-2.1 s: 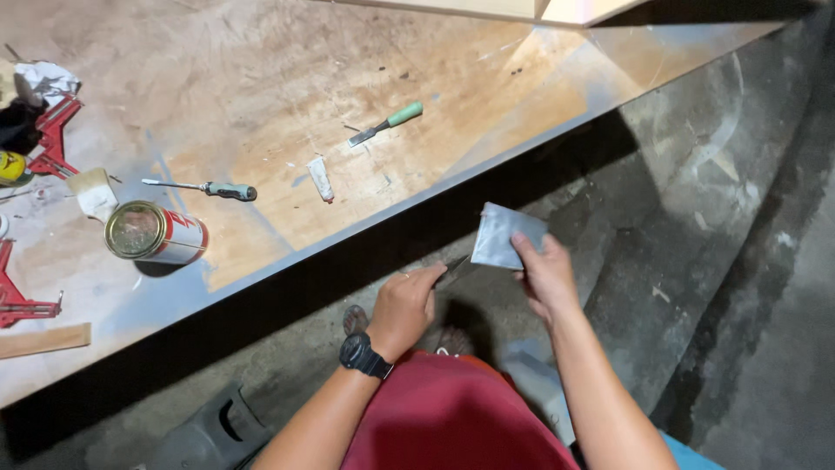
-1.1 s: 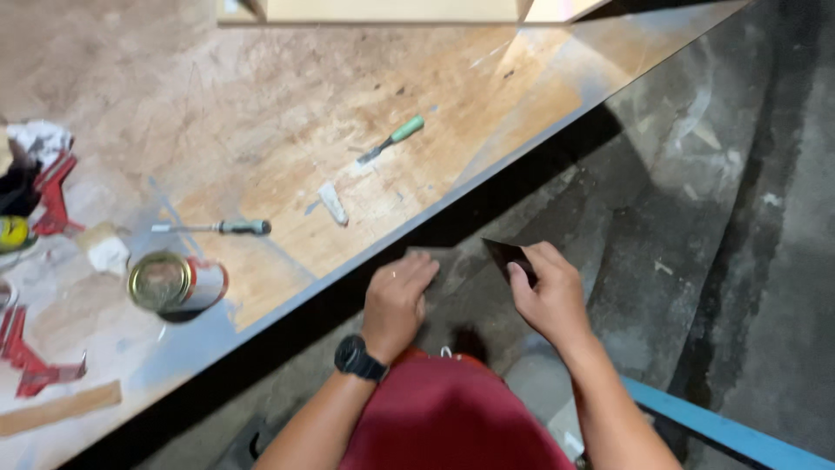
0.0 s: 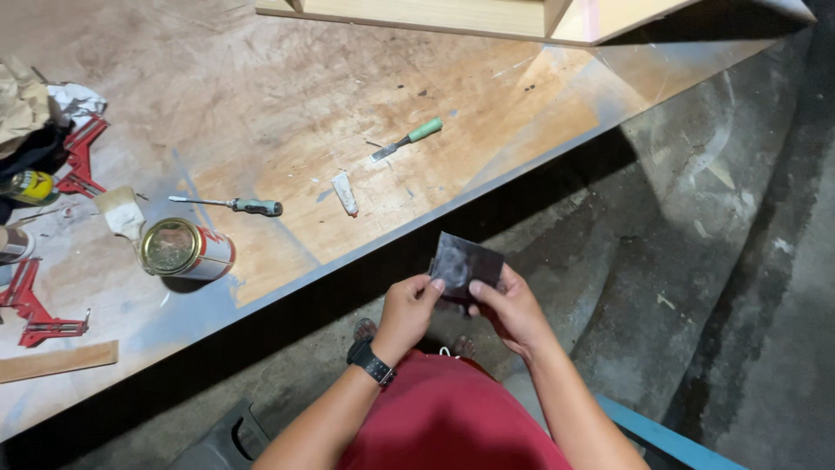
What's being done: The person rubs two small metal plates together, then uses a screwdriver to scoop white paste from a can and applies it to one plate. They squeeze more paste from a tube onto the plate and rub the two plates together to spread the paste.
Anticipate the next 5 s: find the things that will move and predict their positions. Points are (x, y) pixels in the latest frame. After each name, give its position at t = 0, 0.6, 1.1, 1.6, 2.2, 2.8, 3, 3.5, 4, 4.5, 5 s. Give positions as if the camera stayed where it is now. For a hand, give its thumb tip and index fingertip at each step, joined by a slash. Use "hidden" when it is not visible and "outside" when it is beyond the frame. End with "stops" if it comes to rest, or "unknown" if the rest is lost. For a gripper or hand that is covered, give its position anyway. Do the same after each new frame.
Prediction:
small square metal plate: (467, 266) (460, 247) (457, 253) (389, 288) (342, 269) (331, 268) (331, 269) (322, 271) (320, 271) (320, 276) (321, 280)
small square metal plate: (451, 298) (455, 292) (513, 284) (493, 282) (431, 257) (322, 284) (322, 287) (315, 286) (311, 285) (306, 280) (323, 262)
left hand: (438, 287)/(441, 288) (430, 269)/(435, 270) (430, 268)/(430, 242) (357, 254)/(417, 270) (349, 283)/(357, 275) (337, 289)/(341, 295) (330, 287)/(339, 297) (326, 294)/(336, 298) (326, 293)/(335, 295) (330, 294)/(339, 298) (328, 292)/(332, 299)
right hand: (467, 285)/(472, 270) (479, 302)/(500, 249) (514, 305)/(520, 288) (491, 289)/(498, 265) (431, 272)/(434, 252) (345, 288)/(323, 274) (339, 298)/(323, 284) (323, 282)/(322, 280) (319, 279)/(318, 279) (314, 279)/(311, 272) (335, 250)/(325, 233)

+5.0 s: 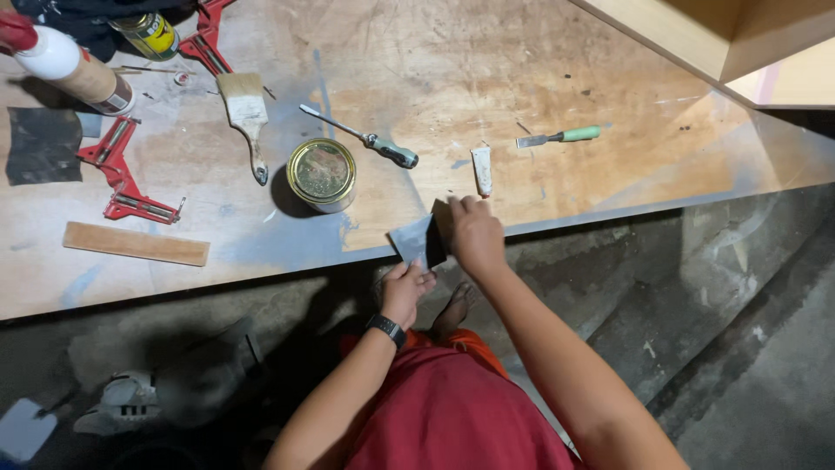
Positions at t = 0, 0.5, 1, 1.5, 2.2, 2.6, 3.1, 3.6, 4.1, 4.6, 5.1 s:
small square metal plate: (412, 243) (415, 240) (413, 239) (410, 245) (410, 238) (401, 247) (420, 283) (484, 250) (485, 243) (486, 244) (483, 284)
small square metal plate: (440, 232) (426, 259) (422, 253) (416, 251) (420, 246) (414, 239) (476, 297) (503, 278) (512, 282) (520, 262) (596, 249)
left hand: (422, 259)/(412, 265) (422, 257)/(426, 264) (422, 262)/(428, 269) (419, 269)/(415, 267) (424, 256)/(428, 269) (422, 258)/(422, 274) (419, 287)/(431, 278) (495, 246)/(498, 253) (507, 247)/(498, 245) (501, 253)/(501, 250) (500, 287)/(483, 289)
right hand: (458, 224)/(453, 203) (437, 258)/(427, 244) (435, 246)/(428, 243) (425, 242)/(423, 240) (436, 246)/(434, 240) (430, 233)/(428, 230) (475, 284)/(479, 279) (506, 261)/(509, 251) (517, 267)/(520, 266) (534, 249)/(530, 246) (626, 249)/(619, 247)

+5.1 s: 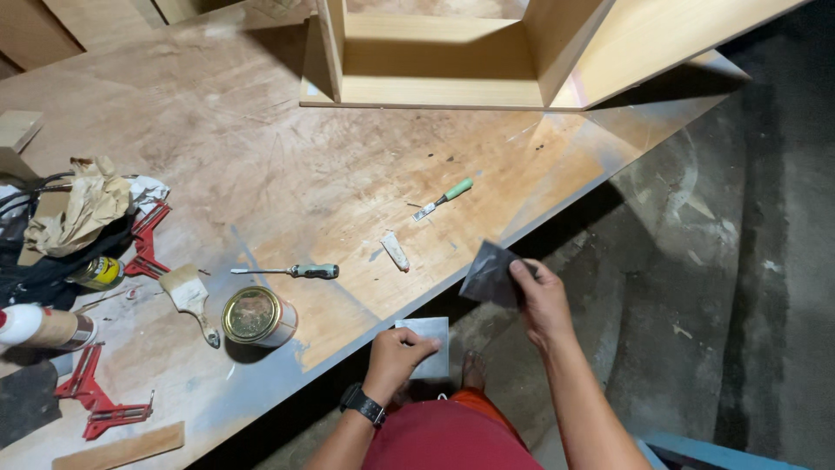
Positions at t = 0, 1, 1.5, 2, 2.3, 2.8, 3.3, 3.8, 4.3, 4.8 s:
small square metal plate: (424, 347) (440, 350) (434, 307) (459, 325) (460, 315) (470, 334) (474, 352) (491, 375) (488, 344) (484, 304)
small square metal plate: (494, 275) (512, 283) (508, 298) (530, 294) (513, 351) (511, 328) (560, 295) (545, 370) (535, 336) (520, 304)
left hand: (440, 343)/(427, 352) (439, 321)/(437, 354) (419, 301)/(414, 290) (439, 317)/(442, 303) (471, 317)/(482, 312) (483, 337)/(479, 343) (480, 335)/(481, 344) (512, 364)/(498, 361) (489, 351)/(488, 343) (470, 355)/(459, 300)
right hand: (514, 264)/(511, 265) (540, 271)/(531, 272) (513, 303)/(514, 303) (543, 305)/(526, 276) (542, 414)/(506, 352) (535, 346)/(505, 327) (573, 295)/(561, 301) (542, 369)/(532, 366) (541, 332)/(530, 334) (524, 298)/(523, 302)

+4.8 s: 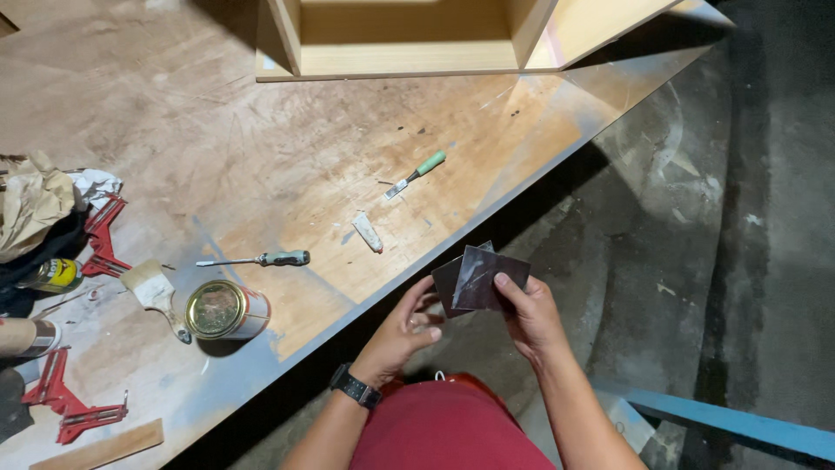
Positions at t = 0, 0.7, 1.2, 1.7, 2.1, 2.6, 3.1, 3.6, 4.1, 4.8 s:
small square metal plate: (454, 281) (365, 299) (348, 314) (345, 316) (344, 315) (338, 316) (344, 316) (338, 314) (343, 315) (345, 316)
small square metal plate: (491, 279) (411, 267) (358, 324) (352, 328) (342, 328) (336, 328) (344, 327) (333, 329) (345, 327) (346, 329)
left hand: (442, 334)/(431, 279) (372, 320)/(374, 317) (352, 329)/(361, 332) (348, 332)/(354, 339) stops
right hand: (494, 273)/(493, 277) (425, 277)/(404, 255) (377, 329)/(356, 323) (364, 336)/(356, 331) (354, 332)/(349, 330) (346, 324)/(342, 326) (356, 329)/(351, 330) (343, 322)/(339, 323) (357, 330)/(354, 332) (358, 327)/(352, 327)

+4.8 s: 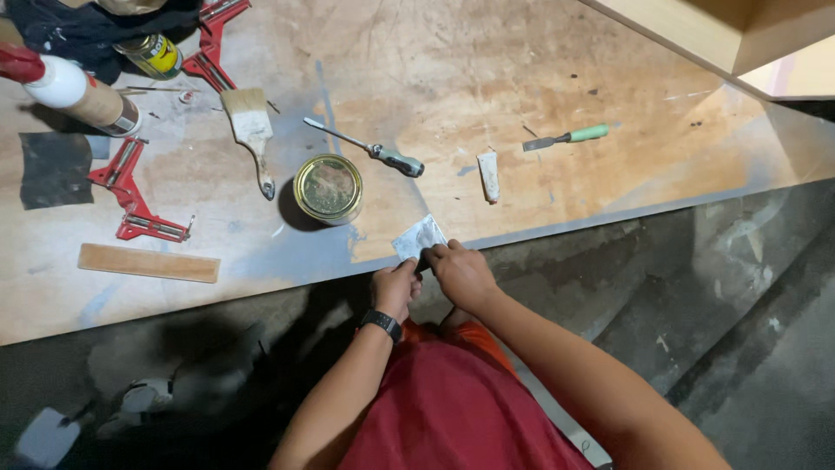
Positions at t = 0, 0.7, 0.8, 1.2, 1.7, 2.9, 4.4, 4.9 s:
right hand: (440, 264)/(433, 260) (440, 269)/(433, 268) (429, 257)/(421, 251) (425, 253)/(422, 247) (432, 253)/(427, 248) (434, 263)/(428, 254) (439, 245)/(434, 238) (433, 247)/(429, 236)

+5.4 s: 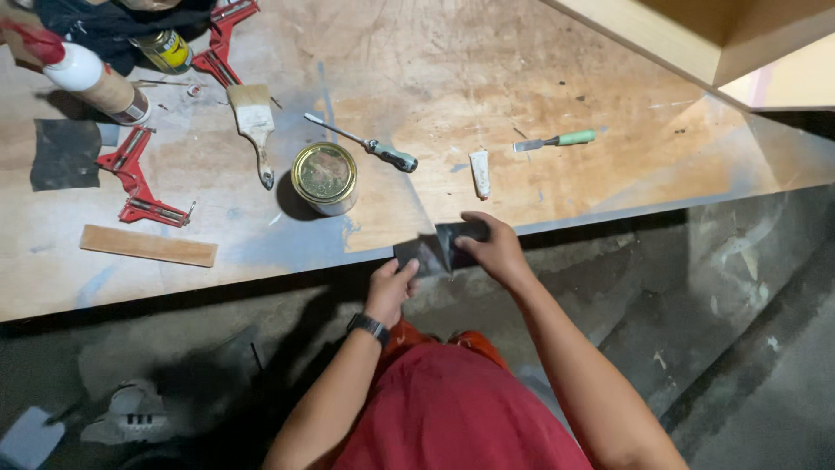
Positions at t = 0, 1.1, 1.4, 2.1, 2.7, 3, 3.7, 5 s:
small square metal plate: (419, 256) (558, 348) (561, 338) (555, 300) (552, 317) (535, 292) (582, 314) (498, 259)
small square metal plate: (461, 244) (578, 312) (586, 315) (608, 371) (575, 370) (603, 373) (582, 361) (520, 293)
left hand: (417, 263)/(413, 264) (548, 346)/(551, 338) (553, 339)/(551, 327) (540, 308)/(558, 299) (544, 324)/(562, 323) (523, 293)/(529, 280) (588, 333)/(580, 317) (494, 269)/(495, 272)
right hand: (458, 243)/(460, 214) (583, 300)/(586, 283) (590, 305)/(595, 288) (616, 340)/(606, 330) (591, 340)/(578, 327) (620, 334)/(617, 326) (589, 325)/(597, 308) (545, 291)/(545, 278)

